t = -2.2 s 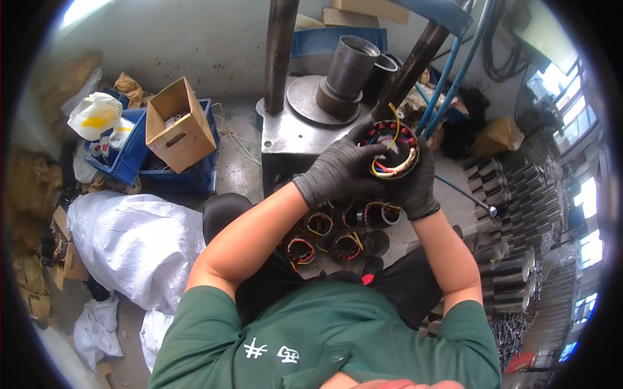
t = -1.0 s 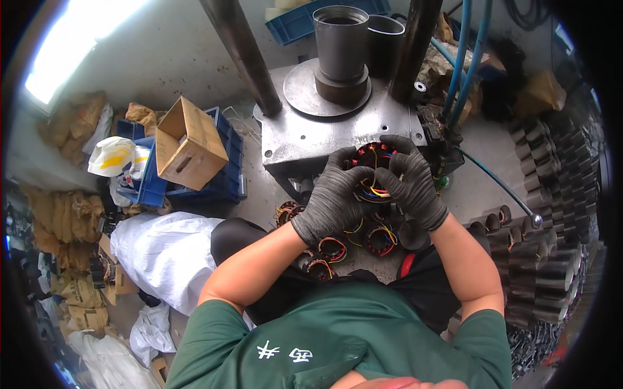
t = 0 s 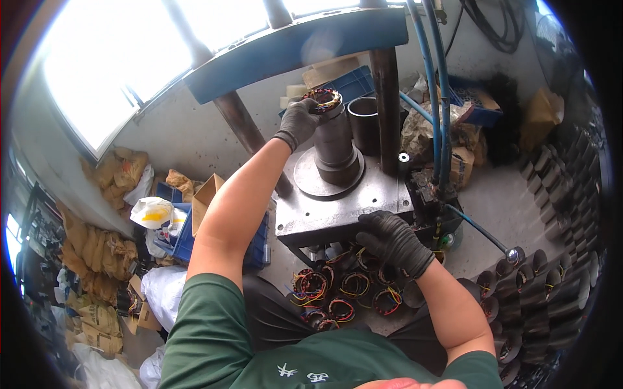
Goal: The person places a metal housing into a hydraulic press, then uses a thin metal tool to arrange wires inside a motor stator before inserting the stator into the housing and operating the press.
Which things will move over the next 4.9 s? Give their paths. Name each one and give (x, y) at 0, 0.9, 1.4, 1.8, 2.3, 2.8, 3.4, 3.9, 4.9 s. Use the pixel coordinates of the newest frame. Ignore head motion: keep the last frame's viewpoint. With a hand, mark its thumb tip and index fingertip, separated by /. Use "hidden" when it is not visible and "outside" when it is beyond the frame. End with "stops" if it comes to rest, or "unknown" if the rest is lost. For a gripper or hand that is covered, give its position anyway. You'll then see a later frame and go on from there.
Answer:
shiny steel cylindrical housing: (413, 294) (413, 294) (428, 294) (406, 272) (346, 247) (279, 149) (293, 93) (315, 79) (315, 86)
blue press lever with ball knob: (481, 230) (481, 230) (481, 230) (481, 230) (466, 223) (471, 185) (473, 174) (468, 183) (468, 242)
left hand: (314, 104)/(314, 103) (325, 127)/(317, 113) (338, 253)/(341, 240) (352, 285)/(365, 258) (342, 269)/(336, 252) (283, 177)/(268, 171) (275, 88)/(271, 94) (302, 59)/(293, 67) (312, 123)/(301, 115)
right hand: (362, 236)/(363, 217) (398, 276)/(402, 274) (414, 310)/(418, 306) (411, 289)/(414, 282) (477, 254)/(481, 239) (479, 132)/(488, 111) (476, 123)/(480, 122) (480, 128)/(482, 124) (479, 298)/(481, 294)

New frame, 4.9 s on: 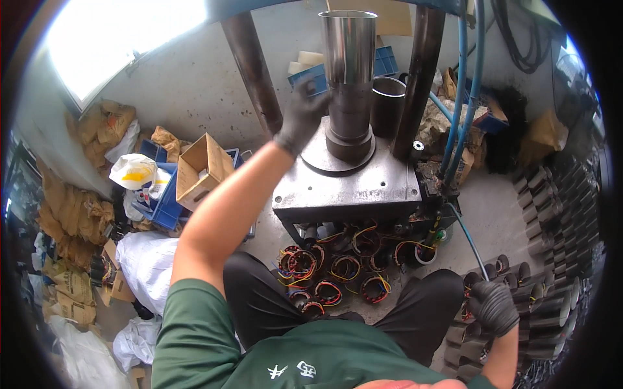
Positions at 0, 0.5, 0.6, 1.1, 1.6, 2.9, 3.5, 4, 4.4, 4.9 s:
left hand: (336, 93)/(323, 82) (325, 196)/(322, 185) stops
right hand: (475, 299)/(477, 295) (473, 292)/(478, 295) (473, 292)/(478, 295) (475, 293)/(480, 293) (478, 292)/(482, 292) (481, 298)/(477, 294) (475, 292)/(479, 289) (478, 290)/(480, 286) (481, 289)/(482, 284) (490, 279)/(485, 271)

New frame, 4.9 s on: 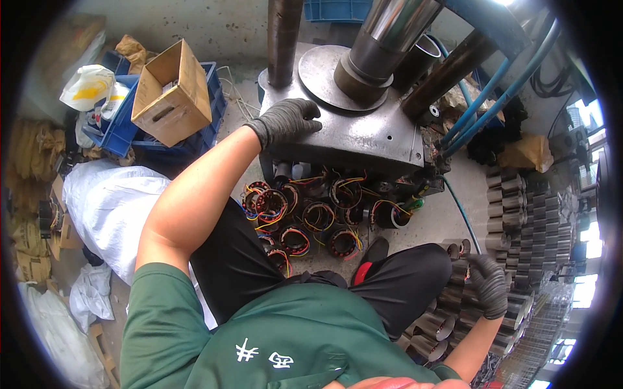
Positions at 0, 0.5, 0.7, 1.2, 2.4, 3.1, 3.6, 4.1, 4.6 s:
blue press lever with ball knob: (465, 218) (465, 217) (464, 216) (464, 216) (482, 200) (484, 170) stops
right hand: (474, 268)/(470, 258) (473, 266)/(469, 259) (472, 268)/(468, 260) (475, 265)/(469, 260) (530, 206)/(528, 196) (532, 135)/(535, 130) (528, 130)/(531, 129) (528, 131)/(530, 130) (529, 138)/(532, 137)

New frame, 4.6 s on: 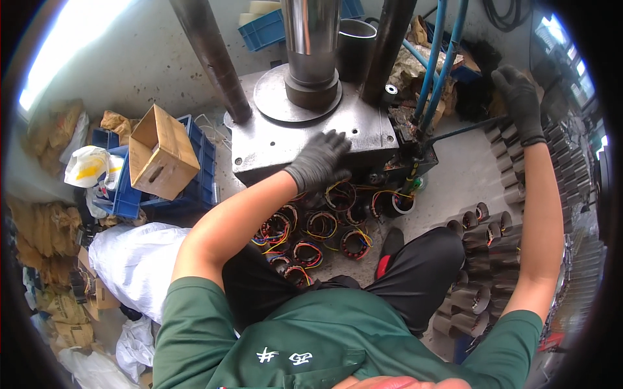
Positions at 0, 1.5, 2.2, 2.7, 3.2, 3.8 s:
shiny steel cylindrical housing: (311, 25) (362, 49) (364, 169) (376, 187) (385, 200) (450, 227)
dark metal press sleeve: (311, 67) (317, 60) (325, 113) (331, 125) (341, 136) (326, 132)
blue press lever with ball knob: (468, 127) hidden (470, 175) stops
left hand: (347, 173)/(348, 141) (335, 107)/(330, 87) (340, 108)/(340, 102) (351, 95)/(330, 91) (354, 94)/(336, 91) (343, 85)/(327, 73)
right hand: (494, 75)/(498, 73) (340, 90)/(337, 86) (367, 179)/(360, 179) (376, 208)/(372, 197) (386, 217)/(382, 209) (444, 215)/(432, 213)

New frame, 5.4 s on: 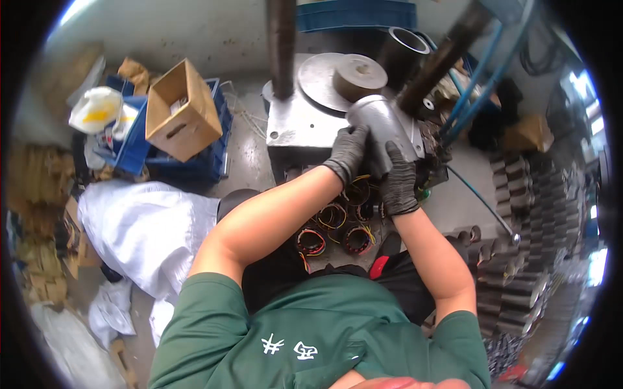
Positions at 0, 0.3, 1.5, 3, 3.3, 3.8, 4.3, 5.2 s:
dark metal press sleeve: (382, 132) (390, 116) (349, 55) (368, 54) stops
motor stator with colored wires: hidden hidden hidden (379, 135) (392, 137) (388, 153) (374, 157) (364, 158)
left hand: (361, 123)/(357, 131) (372, 108)/(371, 124) (256, 85)/(266, 97) (323, 118)/(300, 82) (354, 147)/(351, 119) (371, 160)/(384, 139) (359, 155)/(369, 137) (354, 150)/(354, 130)
right hand: (390, 145)/(380, 139) (392, 130)/(389, 116) (345, 50)/(347, 35) (388, 146)/(385, 135) (398, 154)/(396, 140) (392, 171)/(394, 147) (428, 146)/(376, 144) (381, 168)/(371, 152)

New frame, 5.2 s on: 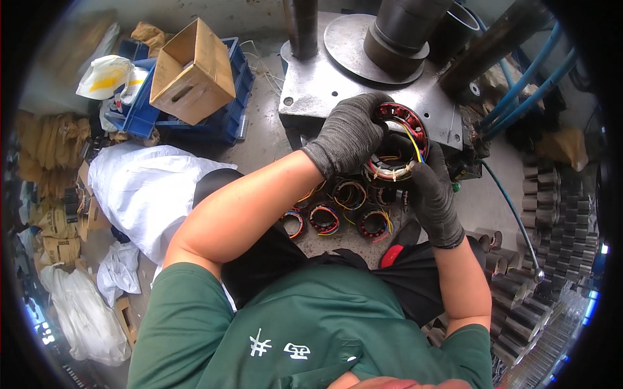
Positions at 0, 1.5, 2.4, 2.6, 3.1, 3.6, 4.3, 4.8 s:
motor stator with colored wires: (396, 142) (405, 127) (334, 83) (335, 90) (350, 123) (355, 139) (369, 152) (367, 152)
thin metal rod tool: hidden hidden hidden (473, 114) (481, 140) (462, 169) (458, 160) (431, 186)
left hand: (385, 129)/(387, 104) (391, 172)/(402, 124) (276, 62)/(342, 85) (266, 61)/(351, 84) (285, 83)/(374, 129) (300, 99)/(363, 125) (329, 100)/(375, 138) (337, 109)/(375, 147)
right hand: (416, 161)/(406, 136) (422, 148)/(400, 126) (466, 123)/(462, 114) (479, 113)/(472, 97) (487, 152)/(476, 127) (468, 173)/(453, 158) (456, 159)/(442, 146) (405, 167)/(403, 155)

